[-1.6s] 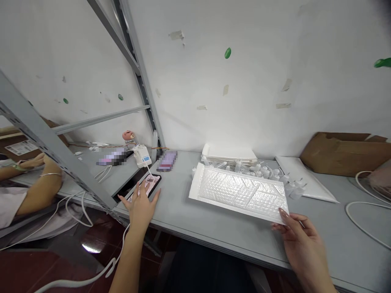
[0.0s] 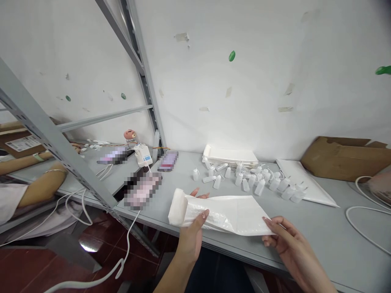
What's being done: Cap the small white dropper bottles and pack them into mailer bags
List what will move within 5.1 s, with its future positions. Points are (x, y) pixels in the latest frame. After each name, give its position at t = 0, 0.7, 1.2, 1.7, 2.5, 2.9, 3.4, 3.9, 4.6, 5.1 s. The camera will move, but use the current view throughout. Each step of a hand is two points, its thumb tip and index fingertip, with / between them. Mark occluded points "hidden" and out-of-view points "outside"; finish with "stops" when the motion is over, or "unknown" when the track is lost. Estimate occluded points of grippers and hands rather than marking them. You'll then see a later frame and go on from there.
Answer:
white bubble mailer: (221, 214) (216, 246) (222, 246) (219, 246) (221, 218) (217, 216) (211, 216) stops
small white dropper bottle: hidden (259, 174) (264, 169) (225, 191) hidden hidden hidden hidden hidden hidden
small white dropper bottle: hidden hidden hidden hidden (248, 185) (248, 185) (248, 185) (240, 178) (261, 199) hidden
left hand: (207, 211)/(201, 192) (213, 193)/(236, 206) (213, 191)/(241, 204) (211, 192)/(240, 206) (249, 250)/(231, 198) (240, 246)/(228, 197) (239, 238)/(229, 200) (240, 238)/(229, 199) (239, 238)/(229, 200) (241, 246)/(228, 199)
right hand: (268, 221)/(272, 227) (260, 174)/(257, 172) (259, 166)/(257, 168) (225, 184)/(224, 188) (264, 204)/(264, 211) (256, 217)/(256, 222) (247, 221)/(242, 229) (243, 174)/(240, 170) (267, 192)/(271, 199) (249, 218)/(246, 218)

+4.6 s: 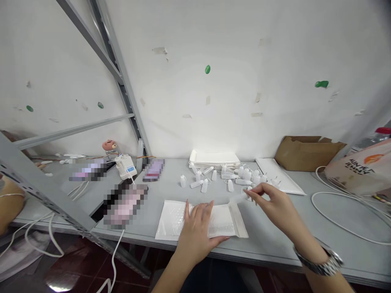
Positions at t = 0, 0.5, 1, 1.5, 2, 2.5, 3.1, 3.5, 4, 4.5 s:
small white dropper bottle: (198, 176) (198, 176) (198, 176) (198, 176) (197, 178) (244, 207) (237, 215) (238, 215) (232, 220) hidden
left hand: (227, 238)/(215, 202) (229, 245)/(214, 202) (227, 243)/(215, 204) (229, 246)/(215, 203) (230, 247)/(215, 205) (228, 241)/(214, 203) (228, 243)/(216, 205) (230, 244)/(218, 207) (232, 245)/(220, 208) (231, 244)/(222, 209)
right hand: (247, 189)/(251, 196) (234, 217)/(232, 217) (231, 219)/(225, 222) (218, 183)/(214, 179) (198, 172)/(197, 175) (249, 200)/(250, 206) (243, 214)/(237, 215) (248, 213)/(246, 215) (238, 217)/(236, 221) (232, 219)/(235, 229)

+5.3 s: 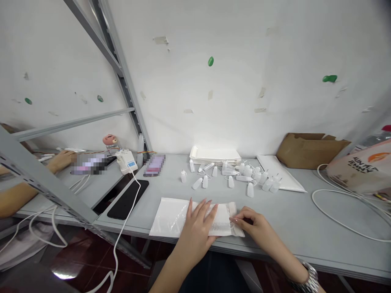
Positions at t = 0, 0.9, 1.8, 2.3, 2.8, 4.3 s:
white bubble mailer: (197, 218) (205, 221) (219, 222) (204, 176) (209, 193) (268, 184)
left hand: (216, 230)/(220, 206) (221, 236)/(232, 221) (220, 235)/(226, 211) (205, 185)/(195, 173) (209, 203)/(208, 197) (180, 187)/(185, 182)
right hand: (232, 216)/(234, 225) (235, 223)/(233, 231) (248, 228)/(238, 199) (214, 191)/(213, 169) (224, 202)/(219, 192) (295, 208)/(290, 203)

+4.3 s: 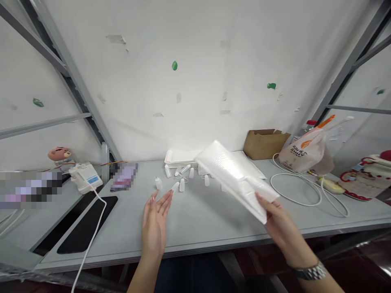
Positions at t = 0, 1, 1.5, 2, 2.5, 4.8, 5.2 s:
white bubble mailer: (235, 177) (247, 162) (250, 162) (253, 161) (231, 164) hidden (246, 162)
left hand: (152, 197)/(159, 190) (154, 202)/(155, 195) (154, 203)/(156, 196) (156, 204)/(157, 197) (184, 202)/(181, 188) (162, 205)/(158, 195) (163, 205)/(159, 195)
right hand: (256, 195)/(253, 191) (257, 169)/(258, 173) unknown

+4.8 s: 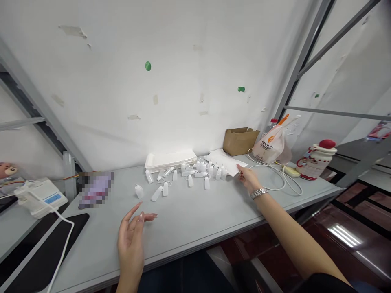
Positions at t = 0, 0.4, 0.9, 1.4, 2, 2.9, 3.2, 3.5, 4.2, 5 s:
white bubble mailer: (171, 158) (171, 158) (171, 158) (171, 158) (171, 158) (170, 159) (169, 159) (168, 157) (126, 211) (178, 247)
left hand: (143, 214)/(139, 204) (144, 213)/(140, 203) (144, 214)/(140, 204) (144, 214)/(141, 204) (146, 214)/(144, 205) (144, 216)/(145, 206) (144, 215)/(145, 206) (145, 215)/(145, 206) (131, 218)/(131, 214) (197, 252)/(187, 218)

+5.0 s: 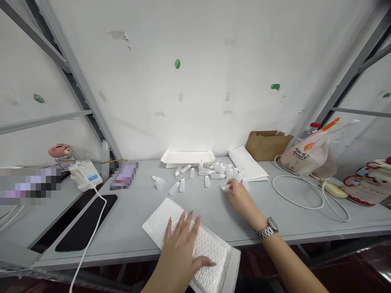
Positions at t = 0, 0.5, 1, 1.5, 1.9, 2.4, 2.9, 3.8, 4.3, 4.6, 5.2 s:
white bubble mailer: (191, 245) (191, 247) (165, 232) (167, 229) (167, 229) (168, 229) (168, 229) (165, 229) (166, 227) (165, 227) (173, 229)
small white dropper bottle: (225, 188) (222, 195) (210, 212) (208, 219) (207, 212) (212, 218) (204, 219) (204, 221) hidden hidden hidden
left hand: (209, 255)/(201, 218) (209, 248)/(198, 214) (187, 225)/(172, 206) (202, 255)/(190, 206) (202, 253)/(189, 205) (202, 253)/(189, 206) (202, 250)/(190, 206) (202, 243)/(189, 206) (205, 241)/(191, 204) (201, 243)/(193, 203) (211, 241)/(202, 208)
right hand: (228, 190)/(226, 184) (224, 196)/(221, 192) (212, 216)/(205, 201) (216, 209)/(215, 215) (215, 216)/(210, 210) (222, 218)/(215, 221) (214, 217)/(208, 219) (208, 220)/(204, 219) (204, 222)/(205, 222) (203, 221)/(207, 219) (206, 225)/(205, 221)

